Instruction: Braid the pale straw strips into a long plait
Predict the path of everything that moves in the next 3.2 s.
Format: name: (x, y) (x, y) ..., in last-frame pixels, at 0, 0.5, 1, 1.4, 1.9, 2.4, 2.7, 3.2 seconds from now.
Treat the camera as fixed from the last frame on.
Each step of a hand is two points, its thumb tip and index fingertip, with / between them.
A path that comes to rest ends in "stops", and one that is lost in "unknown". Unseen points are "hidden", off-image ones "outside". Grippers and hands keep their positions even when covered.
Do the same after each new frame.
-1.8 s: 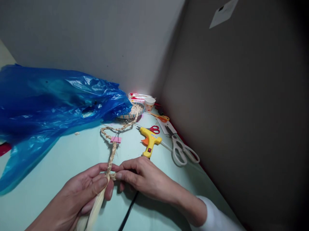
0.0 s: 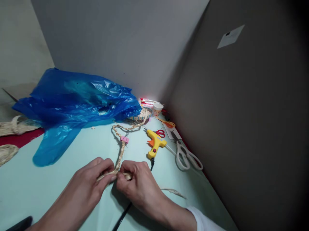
pale straw plait with loose ends: (120, 159) (115, 158) (114, 159) (112, 163) (116, 162) (121, 161) (121, 159) (120, 157)
left hand: (117, 172)/(111, 180) (100, 174)/(106, 176) (91, 194)/(111, 176) (89, 220)/(111, 185) (99, 191)/(102, 182) (126, 177)/(115, 179) (123, 176)/(115, 179) (122, 178)/(117, 182)
right hand: (122, 178)/(126, 184) (112, 175)/(114, 185) (110, 175)/(105, 186) (108, 177)/(107, 186) (115, 173)/(117, 183) (122, 174)/(122, 185) (126, 177)/(124, 186) (123, 176)/(122, 176)

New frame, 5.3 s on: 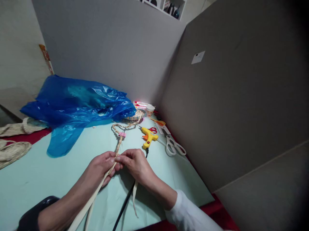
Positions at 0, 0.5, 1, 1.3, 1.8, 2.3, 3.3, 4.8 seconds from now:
right hand: (113, 153)/(117, 166) (119, 159)/(117, 169) (120, 158)/(115, 165) (118, 157)/(114, 160) (119, 159)/(116, 164) (126, 162)/(119, 165) (120, 163)/(119, 159) (113, 160)/(114, 173)

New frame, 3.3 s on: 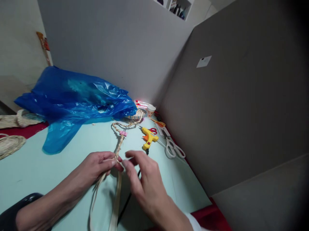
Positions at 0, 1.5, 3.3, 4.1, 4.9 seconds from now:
pale straw plait with loose ends: (119, 147) (115, 147) (119, 152) (118, 149) (117, 153)
left hand: (121, 160)/(122, 166) (111, 166)/(107, 184) (122, 166)/(120, 170) (115, 165)/(113, 162) (107, 181)/(116, 178)
right hand: (122, 164)/(120, 160) (114, 160)/(114, 174) (107, 192)/(105, 186) (116, 165)/(118, 179) unknown

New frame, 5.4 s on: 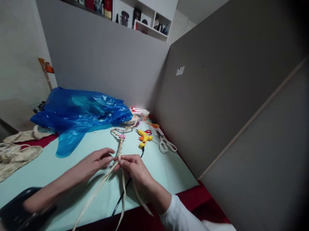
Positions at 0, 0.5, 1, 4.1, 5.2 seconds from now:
pale straw plait with loose ends: (120, 148) (121, 150) (120, 150) (114, 107) (118, 128)
left hand: (116, 160)/(114, 159) (125, 162)/(118, 169) (125, 163)/(119, 170) (104, 107)/(102, 111) (119, 135)/(115, 139)
right hand: (116, 161)/(114, 170) (124, 169)/(123, 170) (115, 185)/(112, 179) (122, 128)/(122, 131) (122, 129)/(127, 129)

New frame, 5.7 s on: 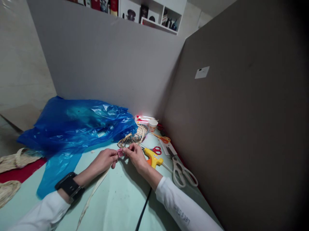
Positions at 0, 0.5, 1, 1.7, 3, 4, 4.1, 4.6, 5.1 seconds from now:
pale straw plait with loose ends: (121, 145) (120, 146) (121, 147) (121, 147) (128, 136) (117, 134) (117, 134) (118, 140) (116, 139)
pink binder clip: (120, 153) (120, 158) (123, 156) (122, 156) (123, 163) stops
left hand: (122, 158)/(118, 162) (121, 157)/(114, 165) (116, 158)/(113, 165) (121, 159)/(114, 167) (115, 165)/(113, 173) (117, 163)/(114, 172) (117, 163)/(114, 172) (123, 172)/(115, 182) (124, 171)/(118, 179)
right hand: (123, 149)/(129, 151) (121, 157)/(126, 152) (126, 153)/(124, 154) (124, 152)/(123, 154) (132, 106)/(138, 105) (128, 111)/(121, 110) (129, 113)/(121, 111) (133, 160)/(126, 158) (127, 160)/(123, 158)

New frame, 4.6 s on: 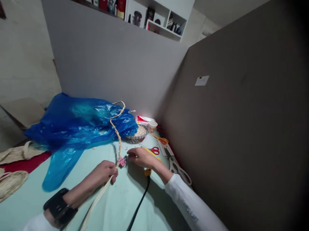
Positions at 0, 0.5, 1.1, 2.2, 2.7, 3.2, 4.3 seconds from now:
pink binder clip: (122, 162) (123, 160) (122, 150) (127, 151) (127, 151) (127, 151) (125, 146)
left hand: (122, 169)/(115, 178) (124, 168)/(118, 175) (125, 157)/(124, 162) (126, 156)/(125, 160) (127, 158)/(124, 163) (127, 158)/(123, 165) (124, 153)/(120, 158)
right hand: (132, 158)/(126, 156) (126, 158)/(123, 156) (126, 146)/(124, 146) (126, 159)/(124, 156) (124, 162)/(122, 166) (132, 157)/(128, 155) (128, 146)/(129, 143)

